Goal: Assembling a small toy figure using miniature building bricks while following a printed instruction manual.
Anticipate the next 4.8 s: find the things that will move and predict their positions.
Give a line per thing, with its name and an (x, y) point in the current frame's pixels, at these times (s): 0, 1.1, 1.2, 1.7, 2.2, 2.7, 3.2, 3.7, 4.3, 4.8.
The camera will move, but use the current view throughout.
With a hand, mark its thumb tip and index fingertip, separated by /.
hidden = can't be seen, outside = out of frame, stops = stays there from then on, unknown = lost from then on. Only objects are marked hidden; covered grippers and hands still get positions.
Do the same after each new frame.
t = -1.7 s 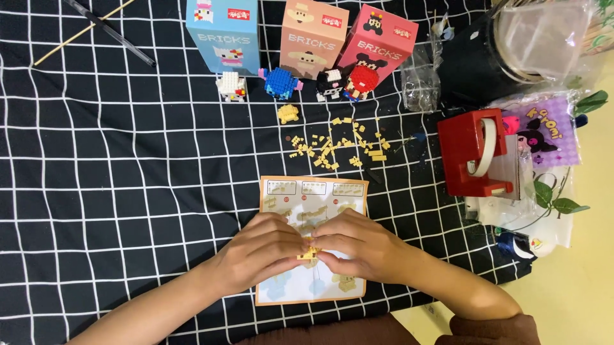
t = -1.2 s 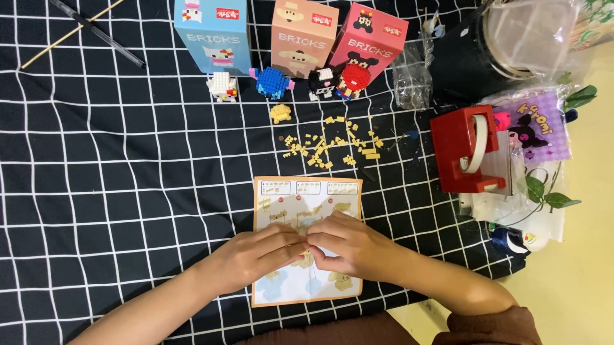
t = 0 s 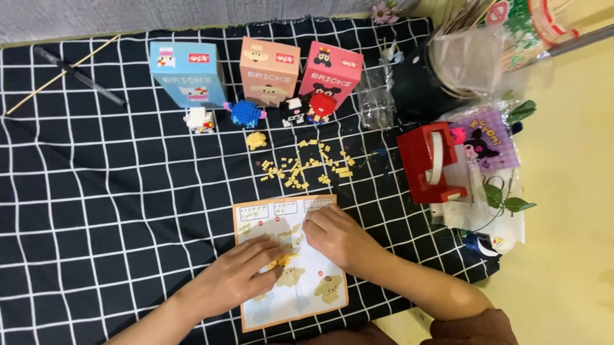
partly built yellow brick figure head: (282, 260) (282, 256) (282, 257) (281, 254) (279, 252) (278, 247) (271, 247) stops
left hand: (278, 275)/(274, 272) (276, 266)/(279, 265) (276, 266)/(278, 265) (278, 267)/(276, 264) (276, 267)/(274, 262) (279, 260)/(274, 244) (265, 261)/(273, 237) (279, 260)/(271, 239) (280, 261)/(272, 242) (274, 260)/(265, 244)
right hand: (306, 234)/(308, 235) (305, 227)/(295, 218) (304, 225)/(295, 216) (307, 230)/(303, 222) (307, 233)/(305, 221) (287, 178)/(280, 168) (276, 178)/(276, 177) (286, 250)/(280, 247) (288, 250)/(281, 242) (286, 246)/(279, 237)

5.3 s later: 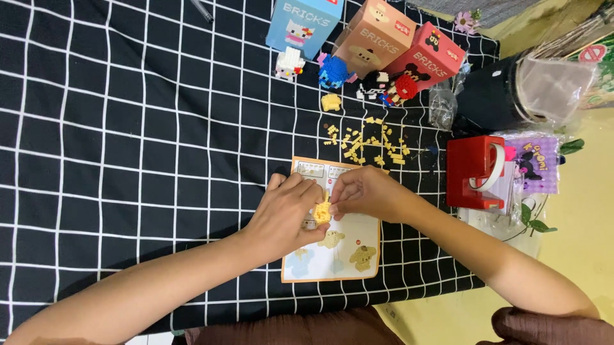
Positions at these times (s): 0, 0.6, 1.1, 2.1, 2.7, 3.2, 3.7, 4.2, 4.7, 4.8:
partly built yellow brick figure head: (322, 212) (325, 211) (333, 207) (332, 204) (348, 214) (349, 217) (346, 225) (345, 227) stops
left hand: (325, 225)/(320, 205) (324, 224)/(323, 207) (323, 216)/(326, 217) (329, 217)/(332, 213) (334, 220)/(346, 206) (333, 220)/(344, 206) (343, 234)/(350, 222) (342, 234)/(351, 224) (345, 236)/(355, 226) (345, 238)/(354, 227)
right hand: (337, 212)/(330, 205) (346, 204)/(337, 196) (344, 223)/(336, 222) (340, 219)/(333, 215) (354, 219)/(358, 202) (357, 223)/(364, 208) (350, 227)/(351, 219) (349, 228)/(351, 222) stops

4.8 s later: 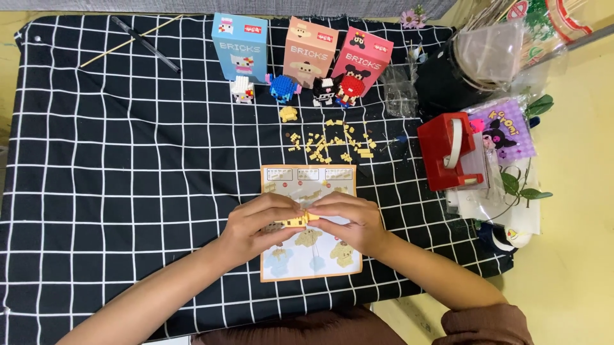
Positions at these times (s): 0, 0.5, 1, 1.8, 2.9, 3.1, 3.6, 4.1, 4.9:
partly built yellow brick figure head: (298, 220) (298, 226) (370, 149) (294, 205) (283, 216) (280, 215) (265, 197) (266, 192) (273, 189)
orange-bordered instruction sheet: (311, 221) (311, 221) (309, 223) (303, 210) (303, 208) (305, 209) (296, 208) stops
left hand: (300, 227)/(302, 214) (302, 232)/(302, 220) (291, 256)/(293, 181) (284, 244)/(280, 172) (286, 229)/(284, 209) (280, 227)/(282, 210) (279, 232)/(275, 186) (280, 240)/(277, 182) (280, 243)/(265, 216)
right hand: (311, 223)/(306, 209) (311, 226)/(306, 216) (379, 157)/(385, 151) (330, 174)/(321, 167) (341, 145)/(331, 143) (341, 147)/(329, 141) (345, 150)/(328, 141) (343, 160)/(337, 150) (332, 211)/(336, 197)

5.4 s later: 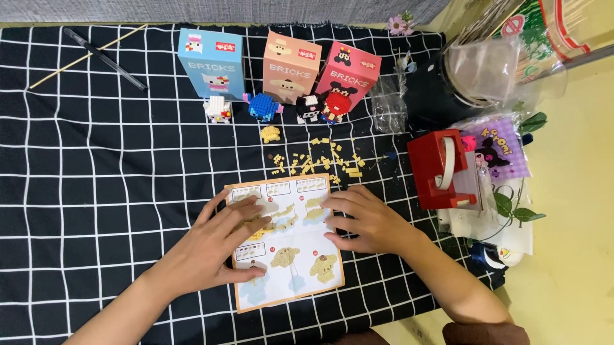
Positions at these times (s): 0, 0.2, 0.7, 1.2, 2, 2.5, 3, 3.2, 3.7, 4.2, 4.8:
partly built yellow brick figure head: (256, 232) (256, 232) (256, 232) (256, 232) (256, 232) (255, 232) (256, 234) (256, 234) (257, 234) (258, 235) (266, 247)
orange-bordered instruction sheet: (284, 241) (287, 241) (287, 241) (287, 241) (287, 241) (287, 241) (290, 240) (290, 240) (291, 239) (290, 244) (299, 258)
left hand: (265, 274)/(270, 222) (264, 275)/(270, 225) (263, 275)/(270, 228) (275, 282)/(274, 227) (273, 281)/(270, 234) (270, 271)/(270, 228) (260, 252)/(267, 229) (260, 251)/(264, 229) (258, 252)/(267, 228) (258, 253)/(264, 233) (270, 270)/(276, 222)
right hand: (325, 235)/(328, 226) (329, 221)/(319, 214) (333, 215)/(321, 211) (297, 238)/(294, 235) (290, 240)/(284, 222) (331, 208)/(325, 202) (336, 187)/(335, 180) (338, 185)/(335, 178) (337, 188)/(333, 179) (335, 189)/(332, 181) (340, 159)/(336, 149)

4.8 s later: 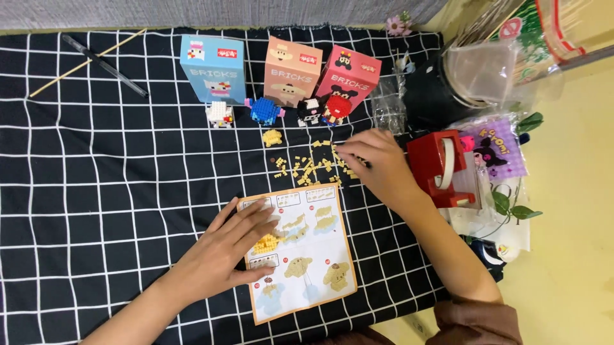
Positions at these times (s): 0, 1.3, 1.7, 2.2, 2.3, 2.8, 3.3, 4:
left hand: (275, 272)/(279, 225) (281, 279)/(282, 233) (277, 278)/(283, 234) (275, 284)/(285, 236) stops
right hand: (341, 160)/(337, 151) (354, 172)/(350, 170) (338, 173)/(335, 166) (346, 175)/(341, 166) (346, 179)/(338, 171) (350, 180)/(346, 172) (359, 168)/(355, 162) (339, 165)/(339, 159)

